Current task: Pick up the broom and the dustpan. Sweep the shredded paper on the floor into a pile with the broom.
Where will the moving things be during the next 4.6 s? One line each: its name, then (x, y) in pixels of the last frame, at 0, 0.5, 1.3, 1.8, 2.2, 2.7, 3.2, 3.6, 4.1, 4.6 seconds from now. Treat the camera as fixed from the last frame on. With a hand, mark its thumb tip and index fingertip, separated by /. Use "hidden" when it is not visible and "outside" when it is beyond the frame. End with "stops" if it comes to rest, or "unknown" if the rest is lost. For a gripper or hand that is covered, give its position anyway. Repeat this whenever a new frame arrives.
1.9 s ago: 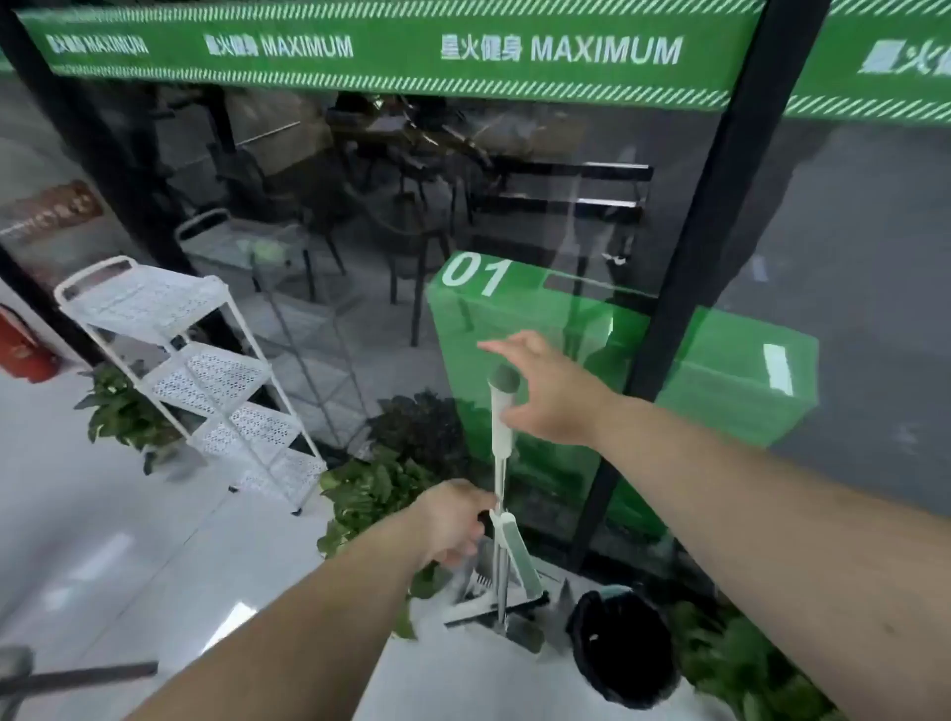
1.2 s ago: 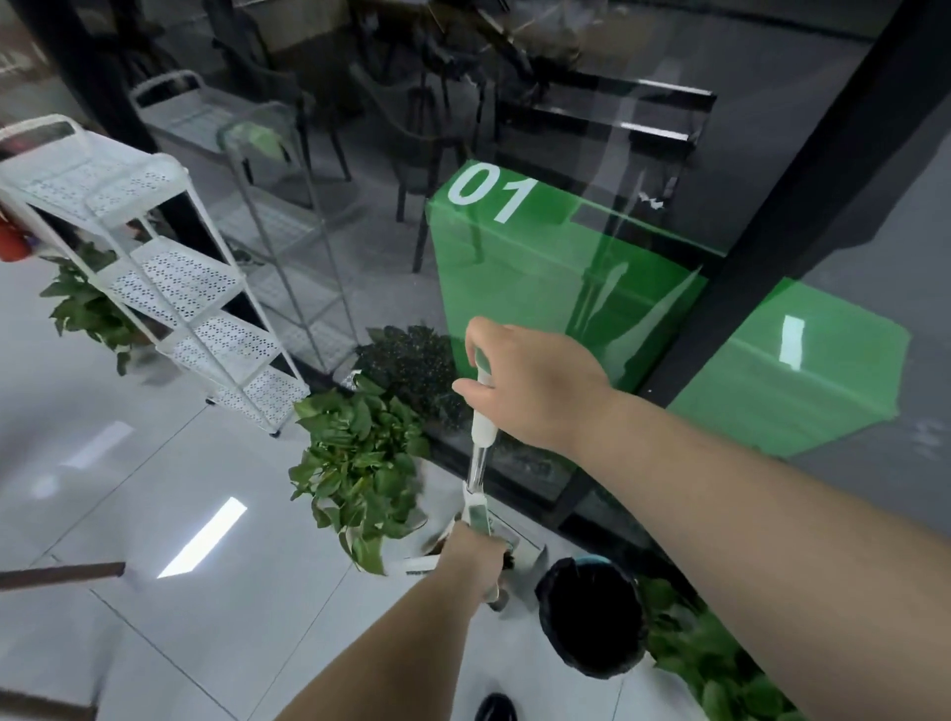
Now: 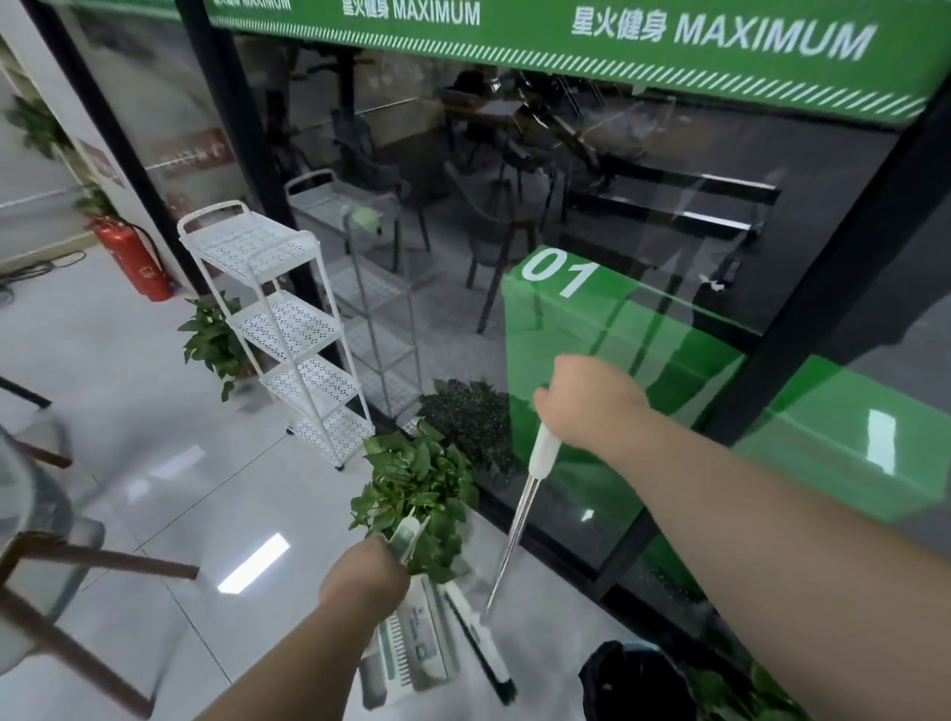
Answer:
white and green long-handled broom: (514, 535) (563, 562) (567, 618) outside outside hidden hidden hidden hidden hidden
white and green long-handled dustpan: (407, 642) (497, 627) (462, 667) (392, 674) outside outside hidden hidden hidden hidden
left hand: (389, 569)/(391, 570) (418, 594)/(420, 598) (453, 560)/(449, 571) (465, 644)/(461, 648) outside outside unknown
right hand: (550, 390)/(565, 407) (620, 550)/(608, 549) (620, 674)/(635, 672) outside outside unknown

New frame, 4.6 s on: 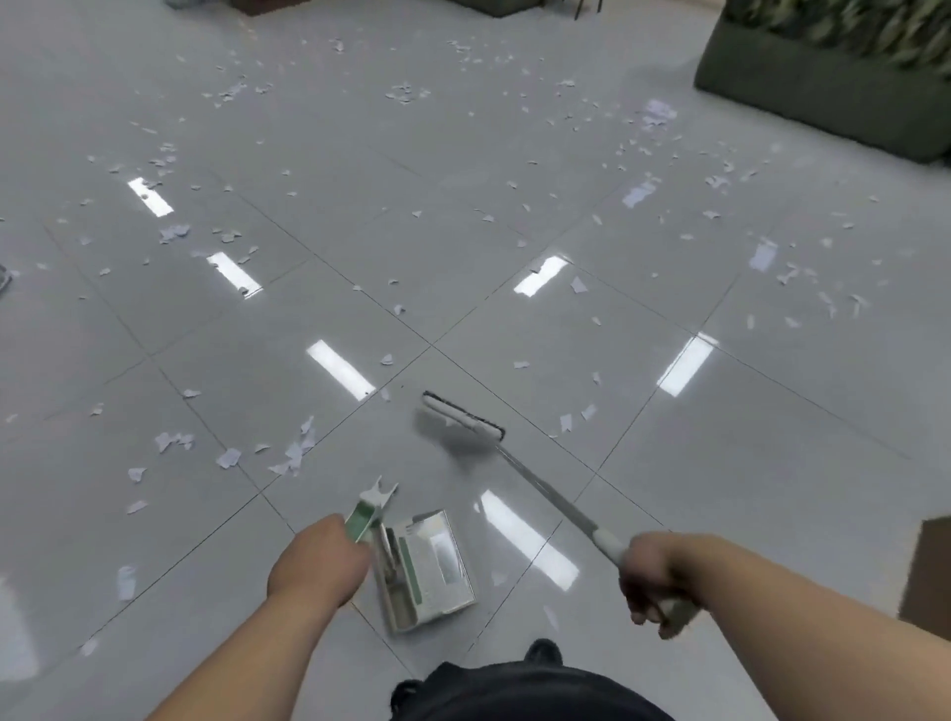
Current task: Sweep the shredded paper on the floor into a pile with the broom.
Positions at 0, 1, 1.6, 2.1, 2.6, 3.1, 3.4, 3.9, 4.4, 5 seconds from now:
white and green long-handled broom: (547, 492) outside (274, 541) (360, 500) (567, 433) (555, 371) (459, 352) (527, 328) (645, 324) (541, 273)
white and green long-handled dustpan: (422, 569) (319, 628) (173, 638) (182, 600) (370, 493) (443, 439) (426, 436) (434, 403) (516, 351) (462, 287)
left hand: (352, 539)/(350, 550) (292, 547)/(276, 551) (141, 565)/(121, 576) (172, 531)/(163, 541) (321, 430)/(308, 437) (369, 394)/(362, 401) (349, 390)/(338, 397) (395, 356)/(385, 364) (458, 304)/(445, 308) (430, 262)/(420, 268)
right hand: (646, 603)/(622, 586) outside (262, 586)/(265, 583) (352, 563)/(359, 555) (544, 476)/(544, 469) (535, 412)/(534, 411) (468, 383)/(473, 379) (545, 368)/(548, 364) (650, 367)/(648, 363) (544, 305)/(545, 304)

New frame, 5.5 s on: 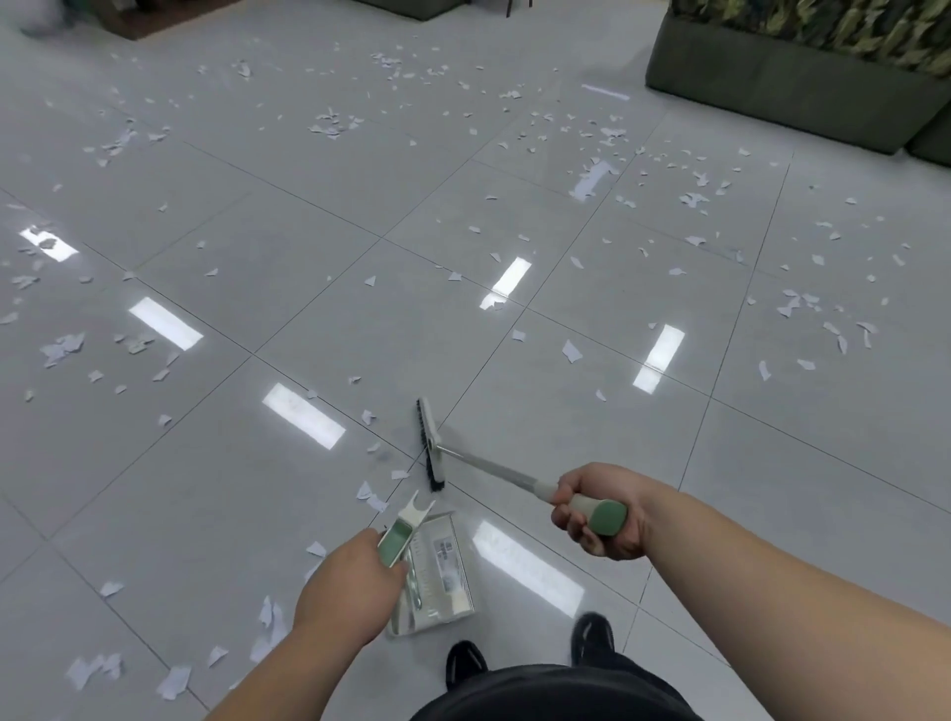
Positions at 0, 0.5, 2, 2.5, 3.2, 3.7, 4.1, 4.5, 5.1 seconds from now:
white and green long-handled broom: (493, 468) (650, 382) (602, 320) (710, 282) (616, 232) (513, 227) (481, 218) (614, 182) (887, 212)
white and green long-handled dustpan: (431, 578) (526, 483) (614, 415) (638, 350) (564, 277) (491, 262) (503, 262) (584, 229) (755, 204)
left hand: (399, 551)/(382, 567) (482, 443)/(472, 457) (554, 404)/(555, 414) (575, 336)/(574, 344) (512, 269)/(506, 274) (465, 266)/(461, 270) (463, 259)/(459, 265) (558, 217)/(552, 219) (716, 189)/(712, 189)
right hand: (557, 513)/(560, 511) (676, 427)/(675, 422) (648, 354)/(643, 350) (739, 326)/(738, 317) (630, 269)/(629, 264) (536, 257)/(535, 253) (529, 233)/(528, 236) (652, 208)/(642, 211) (895, 250)/(891, 249)

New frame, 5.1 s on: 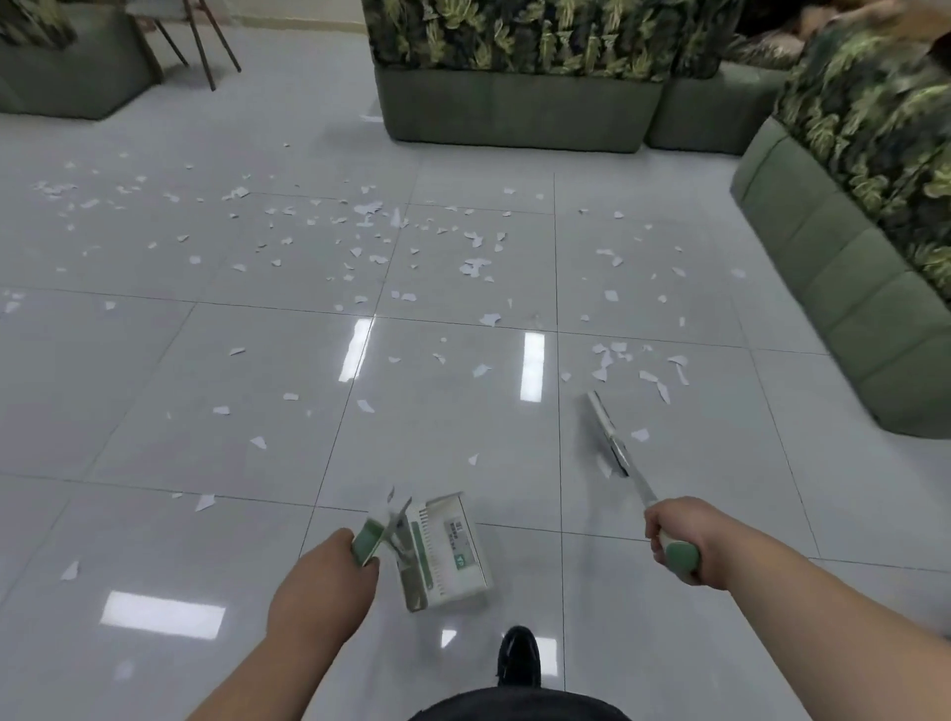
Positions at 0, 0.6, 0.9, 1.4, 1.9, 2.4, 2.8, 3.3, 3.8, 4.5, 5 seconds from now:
white and green long-handled broom: (627, 462) (679, 450) (561, 444) (446, 414) (406, 363) (195, 420) (112, 448) (384, 294) (661, 250) (719, 282) (583, 248)
white and green long-handled dustpan: (437, 553) (538, 533) (508, 529) (403, 510) (283, 496) (168, 521) (160, 532) (335, 389) (537, 281) (612, 285) (539, 283)
left hand: (366, 553)/(353, 571) (443, 512)/(430, 529) (416, 514)/(401, 533) (323, 510)/(309, 527) (202, 512)/(182, 530) (94, 566)/(77, 593) (95, 555)/(80, 577) (296, 378)/(287, 388) (494, 267)/(486, 272) (557, 252)/(544, 257) (485, 262)/(473, 269)
right hand: (657, 545)/(652, 538) (672, 506)/(669, 498) (571, 499)/(568, 490) (493, 457)/(491, 453) (412, 410)/(413, 403) (212, 469)/(209, 469) (178, 451)/(182, 456) (428, 327)/(424, 329) (681, 287)/(678, 285) (728, 312)/(723, 314) (590, 286)/(585, 284)

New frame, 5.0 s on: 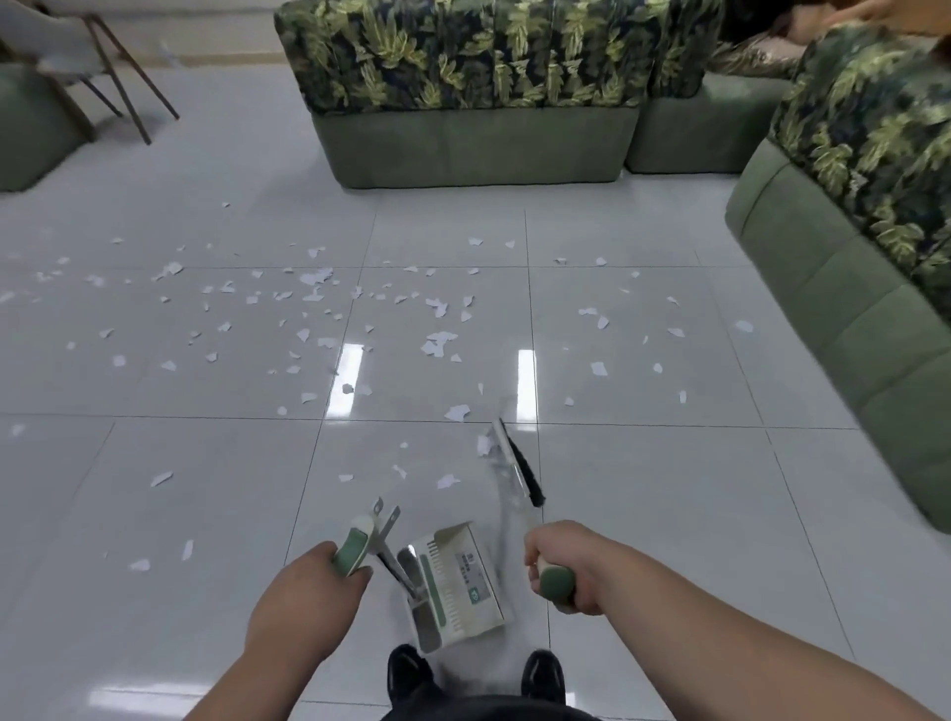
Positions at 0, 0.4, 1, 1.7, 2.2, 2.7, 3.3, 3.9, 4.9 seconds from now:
white and green long-handled broom: (523, 491) (385, 485) (422, 505) (102, 533) (74, 533) (363, 399) (645, 331) (706, 325) (374, 364)
white and green long-handled dustpan: (450, 586) (327, 596) (242, 603) (103, 694) (37, 698) (227, 518) (490, 402) (568, 380) (359, 454)
left hand: (361, 561)/(339, 585) (256, 574)/(234, 600) (188, 593)/(164, 615) outside outside (196, 506)/(179, 522) (417, 385)/(416, 387) (483, 371)/(480, 372) (280, 471)/(276, 478)
right hand: (535, 570)/(527, 563) (439, 536)/(435, 531) (392, 576)/(400, 564) (92, 584)/(108, 575) (135, 544)/(147, 541) (391, 455)/(392, 447) (658, 380)/(656, 374) (715, 371)/(709, 371) (422, 384)/(418, 383)

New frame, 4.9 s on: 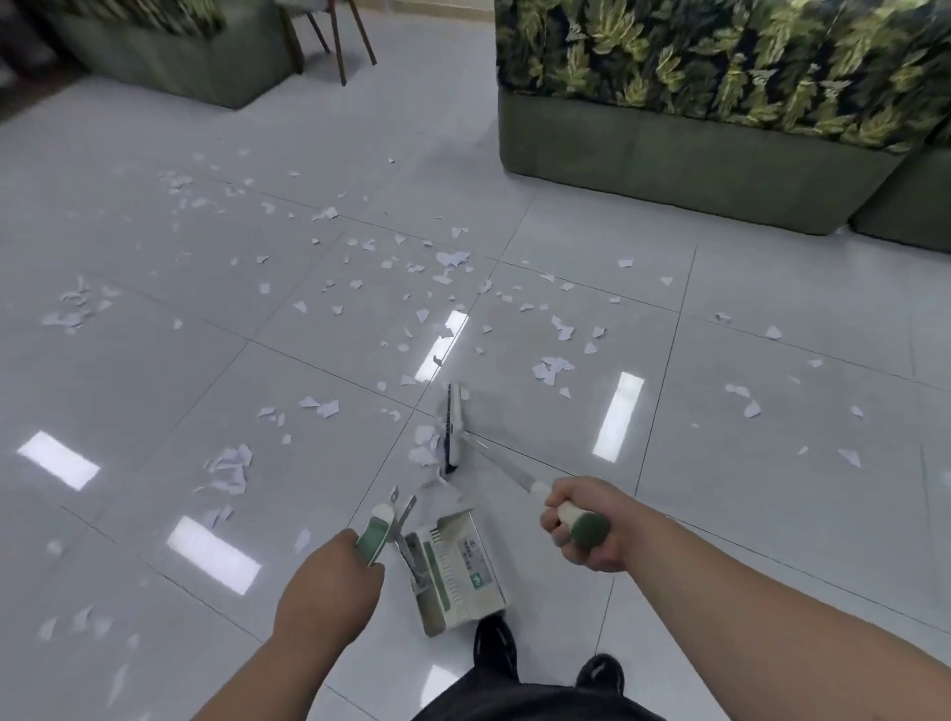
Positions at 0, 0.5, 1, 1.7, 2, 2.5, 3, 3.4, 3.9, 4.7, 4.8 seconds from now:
white and green long-handled broom: (499, 461) (472, 467) (322, 478) (505, 431) (714, 409) outside outside (949, 384) (710, 313) (629, 301) (595, 305)
white and green long-handled dustpan: (452, 572) (341, 585) (317, 642) (413, 535) (554, 450) (825, 417) (908, 424) (829, 390) (667, 349) (506, 357) (496, 361)
left hand: (364, 561)/(357, 571) (287, 584)/(278, 600) (230, 674)/(223, 688) (380, 507)/(376, 524) (518, 428)/(513, 433) (726, 370)/(723, 372) (803, 369)/(797, 370) (749, 356)/(743, 358) (600, 332)/(593, 335) (463, 359)/(459, 363) (451, 365)/(447, 369)
right hand: (549, 514)/(543, 502) (486, 522)/(485, 513) (319, 528)/(325, 519) (559, 487)/(551, 479) (749, 485)/(737, 477) outside outside (948, 445)/(932, 445) (739, 360)/(729, 359) (638, 330)/(641, 333) (587, 336)/(599, 344)

